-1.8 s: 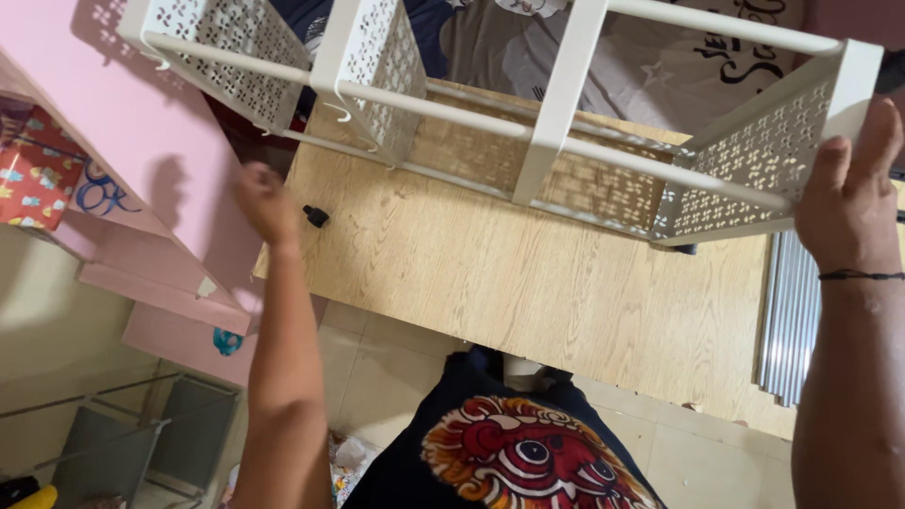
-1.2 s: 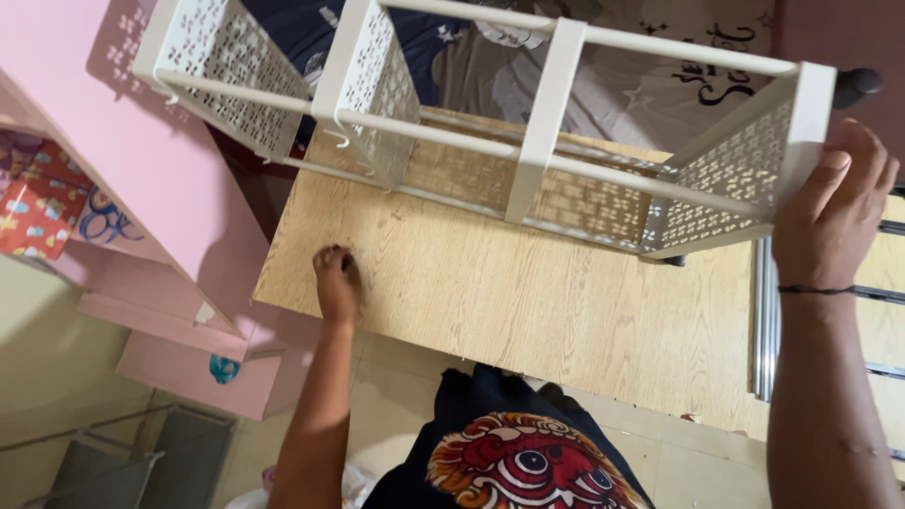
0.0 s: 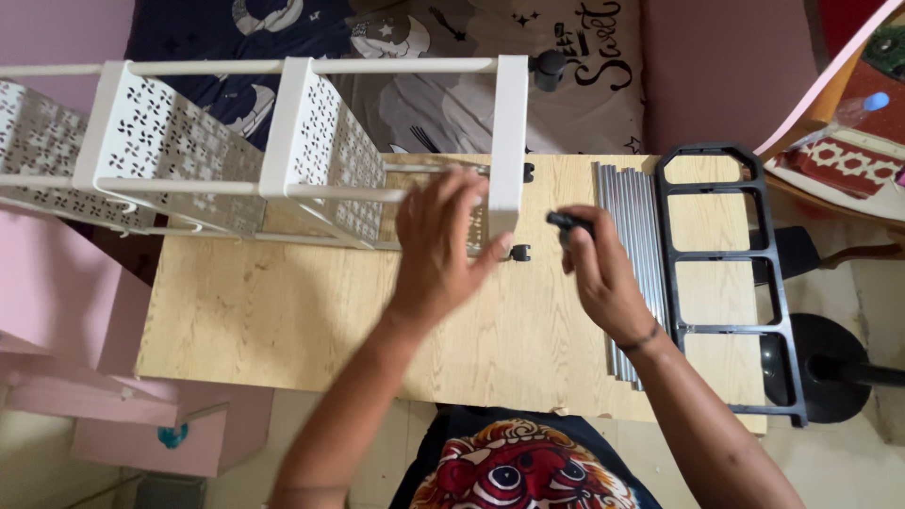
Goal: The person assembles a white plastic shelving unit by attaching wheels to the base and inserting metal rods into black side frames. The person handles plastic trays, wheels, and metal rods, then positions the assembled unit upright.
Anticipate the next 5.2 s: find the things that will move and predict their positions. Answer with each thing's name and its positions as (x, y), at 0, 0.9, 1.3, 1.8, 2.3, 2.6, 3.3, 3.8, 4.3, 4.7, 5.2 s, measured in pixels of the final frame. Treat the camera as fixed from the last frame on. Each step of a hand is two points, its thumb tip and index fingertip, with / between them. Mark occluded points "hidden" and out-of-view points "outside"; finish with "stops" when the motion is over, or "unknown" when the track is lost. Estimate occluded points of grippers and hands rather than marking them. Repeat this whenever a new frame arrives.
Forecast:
white plastic shelving unit: (233, 148) (256, 134) (265, 123) (265, 123) (268, 157) (264, 173) (275, 168) (267, 169) (270, 159) (278, 157) (310, 172)
black caster wheel: (568, 223) (551, 209) (556, 213) (556, 206) (579, 209) (579, 172) (585, 182) (593, 176) (603, 184) (619, 173) (658, 187)
left hand: (512, 243)/(487, 195) (516, 220)/(482, 207) (523, 218)/(495, 203) (529, 216)/(499, 199) (494, 205)/(471, 167) (244, 200)/(215, 181) (113, 194)/(107, 168) (18, 208)/(99, 168) (16, 201)/(109, 171) (37, 197)/(118, 166) (189, 353)/(206, 317)
right hand: (573, 233)/(564, 217) (545, 222)/(555, 195) (549, 216)/(558, 198) (550, 202)/(555, 199) (528, 226)/(555, 183) (492, 219)/(524, 172) (525, 204)/(543, 166) (531, 192)/(550, 158) (550, 194)/(566, 162) (556, 187)/(567, 171) (526, 297)/(566, 265)

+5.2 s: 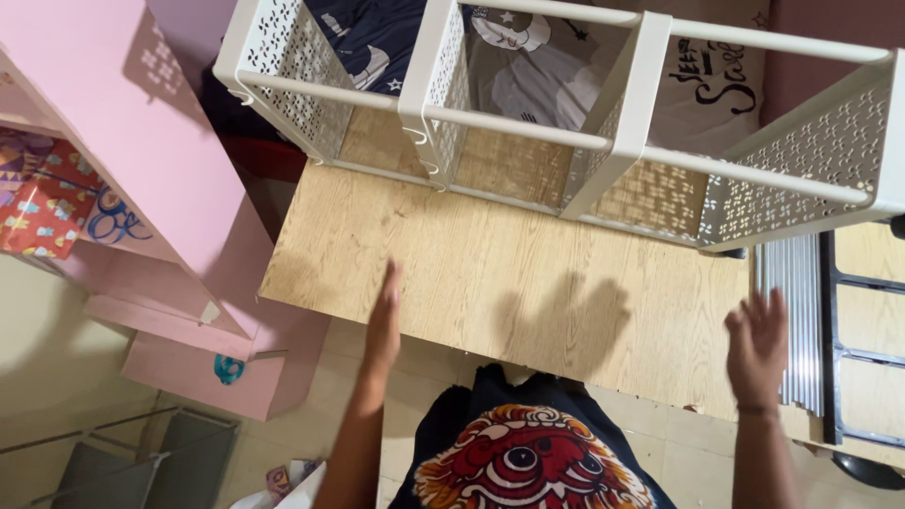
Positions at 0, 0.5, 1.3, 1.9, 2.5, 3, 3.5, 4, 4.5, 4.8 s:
white plastic shelving unit: (552, 116) (552, 116) (552, 116) (552, 116) (552, 116) (552, 116) (552, 116) (552, 116) (597, 136) (586, 138)
left hand: (391, 293)/(396, 260) (385, 355)/(387, 329) (439, 405)/(437, 377) (437, 374)/(435, 342) (431, 226)/(434, 194) (456, 225)/(454, 174) (548, 214)/(522, 127) (493, 157)/(464, 77) (464, 128)/(441, 122) (453, 155)/(428, 150)
right hand: (735, 313)/(779, 290) (715, 416)/(743, 385) (766, 470)/(787, 437) (694, 439)/(712, 401) (614, 275)/(650, 238) (589, 268)/(644, 230) (579, 210)/(649, 151) (663, 202)/(754, 149) (689, 194)/(728, 158) (693, 162)/(720, 161)

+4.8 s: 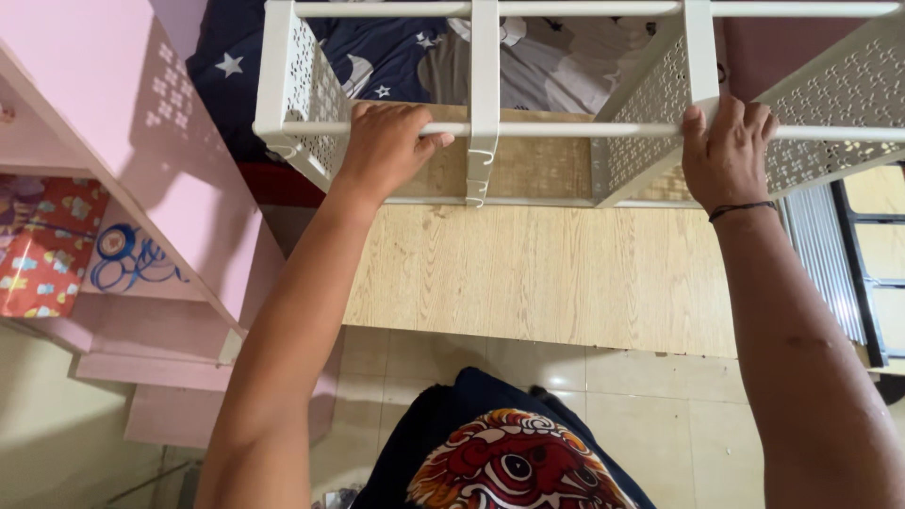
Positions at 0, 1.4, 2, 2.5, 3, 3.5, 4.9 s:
white plastic shelving unit: (583, 106) (410, 193) (361, 199) (353, 197) (348, 203) (337, 180) (337, 180)
left hand: (453, 140)/(426, 140) (353, 332)/(341, 332) (351, 339)/(342, 341) (357, 344)/(333, 336) (370, 350)/(314, 337) (485, 375)/(460, 343) (747, 427)/(743, 419)
right hand: (691, 115)/(717, 112) (479, 87)/(476, 74) (389, 74)/(381, 58) (373, 76)/(362, 45) (450, 189)/(441, 150) (574, 322)/(580, 272) (737, 367)/(764, 336)

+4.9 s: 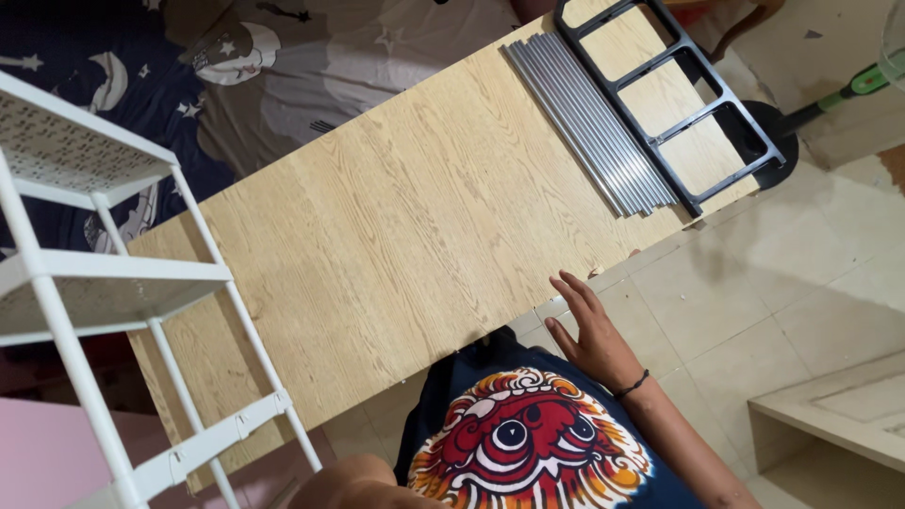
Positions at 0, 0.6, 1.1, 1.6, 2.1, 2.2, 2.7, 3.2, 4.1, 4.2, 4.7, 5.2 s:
black plastic side frame: (667, 88) (667, 88) (613, 68) (600, 84) (565, 89) (541, 99) (446, 162) (391, 201) (354, 227) (354, 224) (363, 207) (368, 210)
left hand: outside (597, 196)/(599, 191) (580, 97)/(570, 81) (572, 95)/(566, 90) (519, 112)/(513, 106) (495, 126)/(490, 119) (421, 182)/(420, 174) (387, 240)/(376, 230) (333, 277)/(326, 266) (332, 275)/(325, 265) (346, 285)/(337, 277) (359, 293)/(348, 288)
right hand: (548, 323)/(553, 279) (656, 200)/(669, 170) (702, 108)/(710, 92) (693, 120)/(693, 111) (661, 162)/(649, 142) (629, 178)/(617, 152) (510, 243)/(497, 210) (424, 302)/(418, 262) (457, 322)/(445, 301) (468, 315)/(456, 297) (548, 219)/(551, 204) (548, 199)/(551, 191)

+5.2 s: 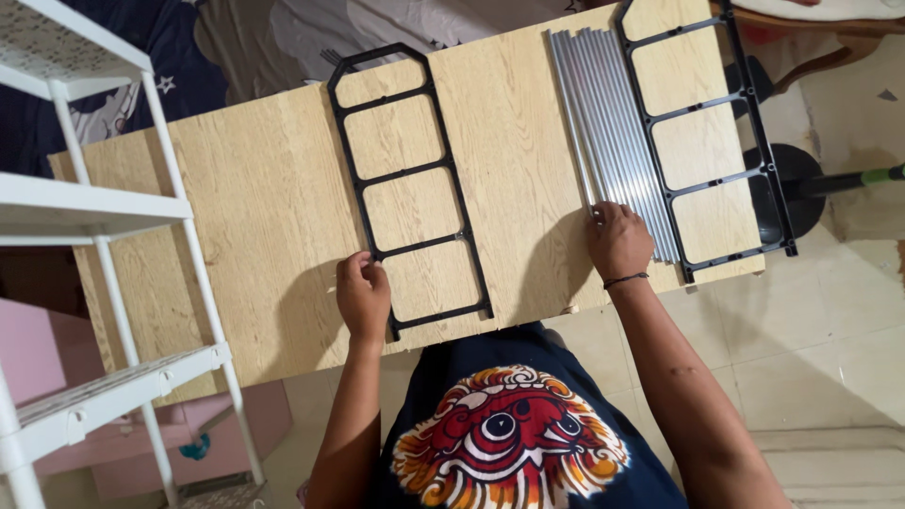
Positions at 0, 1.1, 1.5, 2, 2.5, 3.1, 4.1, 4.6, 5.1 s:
black plastic side frame: (407, 187) (317, 206) (310, 211) (326, 217) (324, 214) (324, 214) (308, 223) (324, 220) (311, 217)
silver metal rod: (577, 134) (465, 278) (451, 291) (453, 338) (455, 342) (457, 340) (459, 341) (457, 344) (496, 329)
silver metal rod: (568, 130) (414, 244) stops
left hand: (377, 263)/(367, 255) (296, 292)/(296, 277) (303, 308)/(291, 288) (339, 391)/(322, 347) (336, 380)/(334, 359) (345, 377)/(338, 362) (356, 374)/(353, 356) (367, 377)/(364, 362) (367, 370)/(364, 357)
right hand: (592, 219)/(597, 211) (558, 287)/(559, 278) (541, 295)/(543, 286) (541, 329)/(539, 320) (541, 334)/(539, 325) (545, 330)/(543, 322) (542, 324)/(546, 321) (546, 327)/(547, 322) (719, 229)/(724, 214)

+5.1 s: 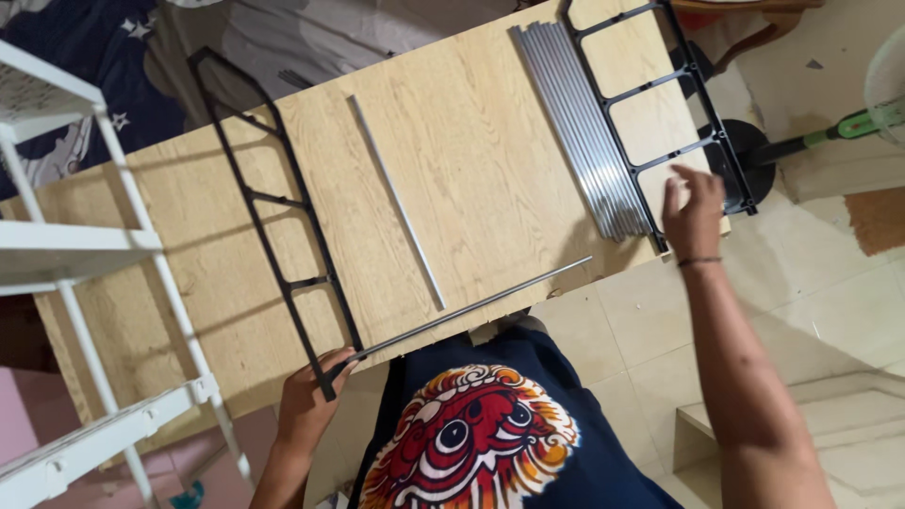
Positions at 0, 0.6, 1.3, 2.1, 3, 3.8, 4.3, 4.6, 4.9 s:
black plastic side frame: (655, 102) (638, 105) (681, 51) (553, 124) (560, 122) (566, 129) (560, 126) (562, 121) (546, 128)
right hand: (670, 183)/(672, 169) (720, 180)/(728, 184) (768, 199)/(767, 206) (611, 260)/(628, 235) (593, 276)/(597, 266) (593, 282)/(590, 269) (584, 286)/(587, 261) (576, 274)/(588, 252) (577, 275)/(578, 257)

